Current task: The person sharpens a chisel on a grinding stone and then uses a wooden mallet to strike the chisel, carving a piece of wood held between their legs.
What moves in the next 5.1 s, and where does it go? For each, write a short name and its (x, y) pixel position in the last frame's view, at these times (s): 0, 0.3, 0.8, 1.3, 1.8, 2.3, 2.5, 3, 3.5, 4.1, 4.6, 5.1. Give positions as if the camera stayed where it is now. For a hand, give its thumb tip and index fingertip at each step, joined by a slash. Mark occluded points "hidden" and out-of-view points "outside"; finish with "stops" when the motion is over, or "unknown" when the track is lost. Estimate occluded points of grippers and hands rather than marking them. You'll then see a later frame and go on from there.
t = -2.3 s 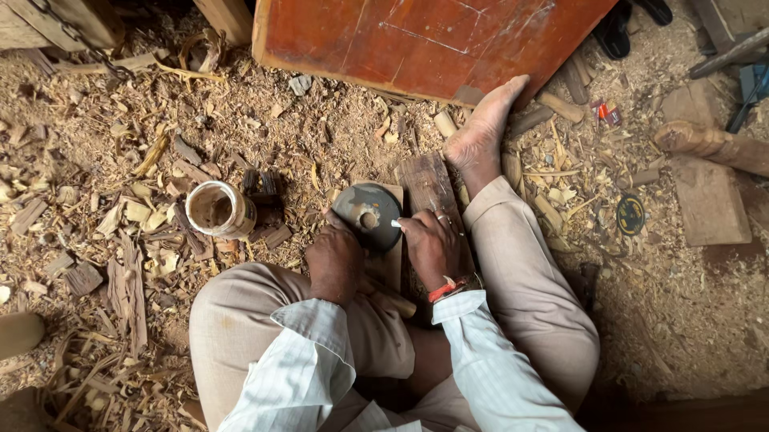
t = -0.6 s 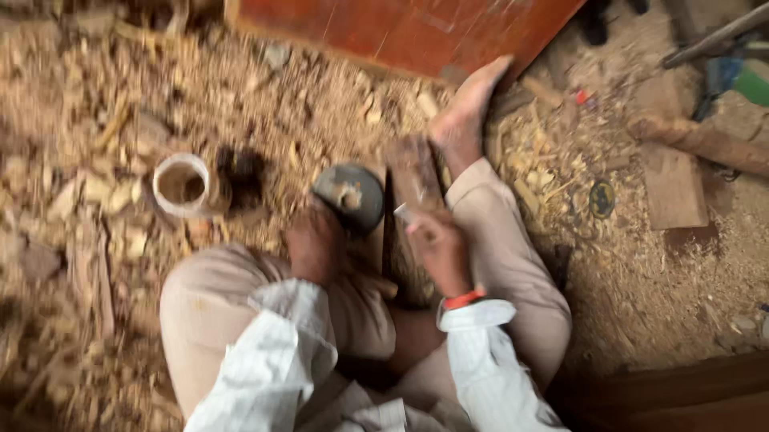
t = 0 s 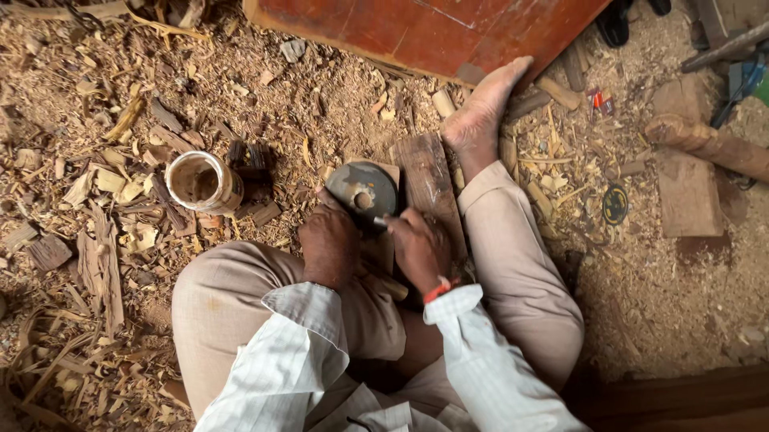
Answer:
thin metal chisel: (389, 224) (391, 199) (389, 228) (390, 194) (393, 213) (398, 211) (405, 181) (413, 226) (409, 230) hidden hidden (326, 238)
left hand: (334, 220)/(315, 187) (347, 226)/(314, 188) (343, 218)/(316, 188) (351, 226)/(311, 186) (348, 225)/(318, 192) (357, 234)/(322, 205) (358, 229)/(333, 220) (416, 242)/(415, 222) (413, 242)/(408, 231) (358, 189)/(374, 224) (293, 162)/(304, 202) (289, 156)/(308, 198)
right hand: (395, 225)/(385, 219) (393, 209)/(388, 204) (393, 221)/(383, 210) (397, 222)/(387, 207) (399, 215)/(391, 198) (401, 216)/(397, 203) (405, 184)/(404, 175) (421, 238)/(412, 229) (412, 241)/(406, 230) (422, 235)/(415, 228) (489, 226)/(491, 205) (440, 277)/(442, 276)

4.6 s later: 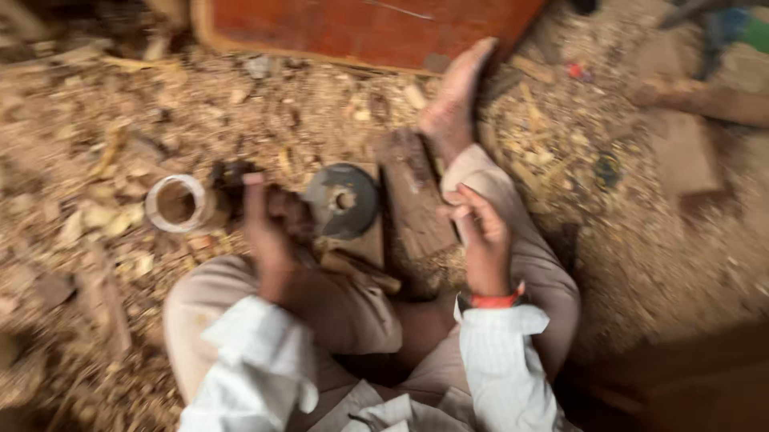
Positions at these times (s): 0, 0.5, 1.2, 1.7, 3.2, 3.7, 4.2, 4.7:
thin metal chisel: hidden (297, 246) (312, 249) (313, 249) (324, 244) (323, 252) (330, 267) (326, 249)
small piece of sandpaper: hidden hidden hidden hidden (337, 259) (363, 282) (358, 305) (338, 259)
left hand: (251, 176)/(270, 213) (244, 171)/(271, 209) (271, 171)/(295, 209) (278, 167)/(296, 210) (262, 186)/(303, 225) (259, 179)/(299, 219) (266, 183)/(304, 223) (271, 183)/(306, 225)
right hand: (460, 209)/(462, 187) (437, 264)/(438, 262) (436, 265)/(436, 256) (448, 240)/(449, 223) (340, 265)/(343, 250) (364, 287)/(363, 280) (361, 296)/(364, 294) (346, 270)/(352, 267)

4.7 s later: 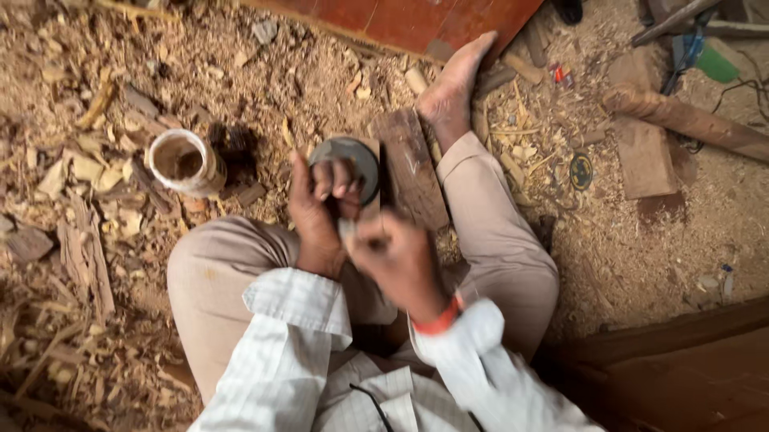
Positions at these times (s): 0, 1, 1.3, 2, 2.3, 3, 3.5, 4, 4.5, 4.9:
thin metal chisel: (338, 221) (354, 250) (344, 229) (347, 234) (343, 233) (352, 233) (345, 222) (351, 224) (347, 234) (336, 233)
small piece of sandpaper: (348, 232) (365, 257) (353, 244) (359, 251) (359, 260) (364, 255) (352, 230) (362, 237) (359, 252) (439, 266)
right hand: (356, 242)/(362, 241) (373, 259)/(379, 257) (357, 249)/(368, 250) (365, 253)/(375, 253) (363, 253)/(374, 253) (363, 257)/(371, 255) (365, 247)/(372, 246) (360, 250)/(368, 250) (361, 256)/(369, 260) (441, 266)/(441, 266)

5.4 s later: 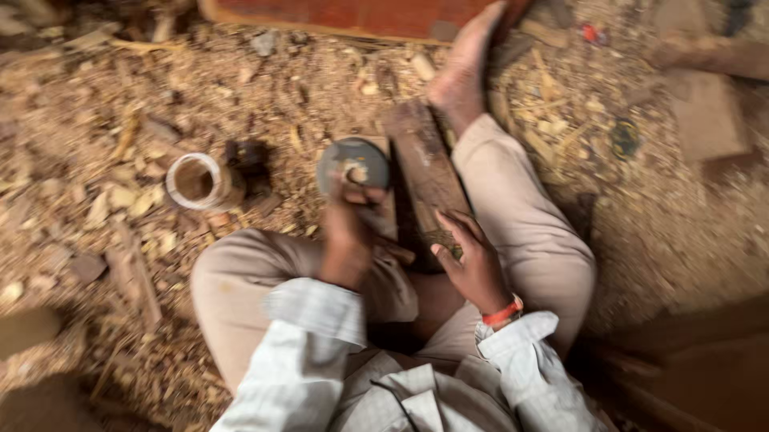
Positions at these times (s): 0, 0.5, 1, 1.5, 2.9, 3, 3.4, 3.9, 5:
thin metal chisel: (361, 231) (378, 229) (391, 227) (278, 198) (393, 203) (393, 202) (389, 202) (388, 204) (396, 193)
open white plastic jar: (203, 184) (203, 184) (207, 204) (251, 198) (210, 183) stops
left hand: (336, 177)/(358, 198) (336, 261)/(337, 243) (245, 223)/(181, 179) (260, 227)/(261, 169) (286, 179)/(279, 167) (282, 178)/(278, 166) (269, 174)/(271, 164) (268, 176)/(274, 165) (273, 180)/(281, 170)
right hand: (437, 249)/(443, 216) (490, 201)/(473, 201) (414, 240)/(407, 228) (290, 199)/(287, 197) (404, 212)/(397, 203) (405, 209)/(397, 202) (394, 197)/(392, 196) (394, 201)/(391, 198) (397, 188)/(398, 185)

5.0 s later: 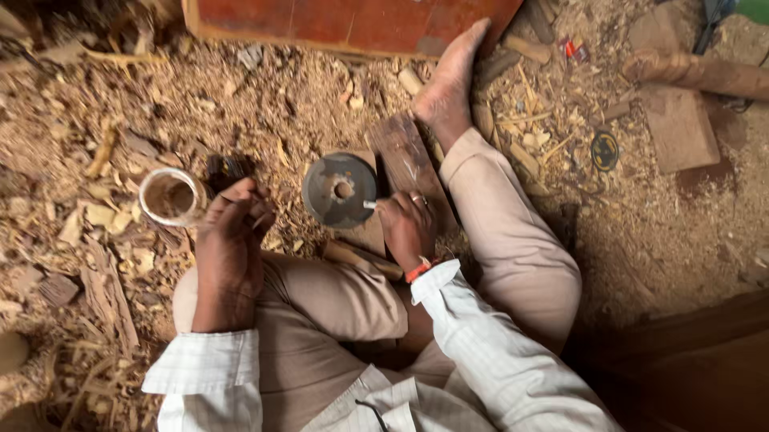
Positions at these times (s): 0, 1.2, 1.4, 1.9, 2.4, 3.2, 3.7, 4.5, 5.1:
thin metal chisel: (376, 206) (365, 257) (367, 260) (372, 253) (389, 184) (380, 184) (385, 175) (388, 175) (342, 154)
wooden mallet: hidden hidden hidden hidden hidden (412, 167) (411, 148) (421, 129) (550, 159)
left hand: (240, 198)/(249, 188) (369, 269)/(362, 262) (369, 271)/(360, 264) (364, 250)/(376, 268) (400, 194)/(391, 182) (396, 197)/(387, 186) (396, 200)/(388, 188) (398, 205)/(389, 191) (365, 166)/(359, 154)
right hand: (378, 202)/(378, 198) (379, 271)/(369, 263) (370, 270)/(362, 265) (393, 292)/(394, 289) (539, 269)/(540, 276) (448, 211)/(444, 164) (435, 186)/(435, 136) (436, 165)/(449, 121) (575, 204)/(561, 199)

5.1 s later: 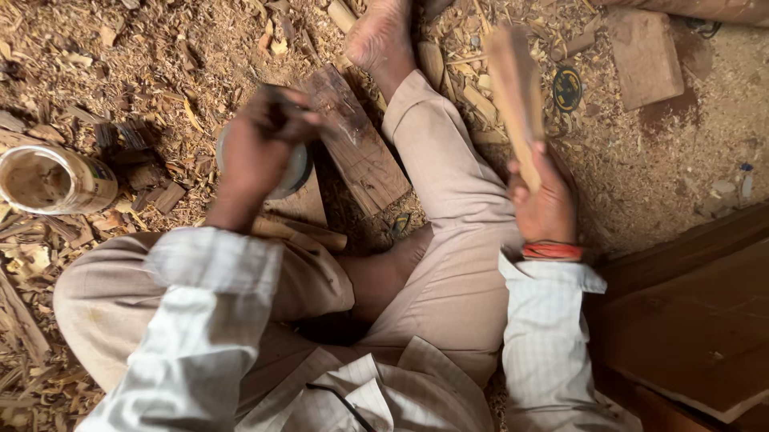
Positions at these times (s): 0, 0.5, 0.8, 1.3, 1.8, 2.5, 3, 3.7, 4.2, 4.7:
thin metal chisel: (284, 106) (124, 135) (145, 134) hidden hidden hidden hidden (51, 238) outside (236, 189)
round gray grinding stone: (270, 162) (270, 162) (270, 162) (253, 169) outside (41, 322) stops
wooden mallet: (517, 102) (550, 227) hidden hidden hidden hidden hidden (406, 144) (349, 2) (339, 145)
short wooden tool handle: (306, 233) (306, 233) (306, 233) (286, 262) (286, 247) (579, 164) hidden hidden hidden hidden
left hand: (313, 118)/(304, 105) (154, 135)/(146, 126) (164, 148)/(171, 149) (233, 168)/(226, 174) outside (105, 249)/(114, 237) outside/(15, 243) (67, 244)/(114, 237) outside/(47, 276) (268, 193)/(244, 168)
right hand: (543, 150)/(528, 146) (537, 235)/(537, 236) (526, 193)/(525, 186) (334, 245)/(327, 225) (335, 228)/(329, 214) (535, 106)/(537, 110) outside (484, 157)/(471, 146) (393, 88)/(392, 77) (406, 115)/(390, 120)

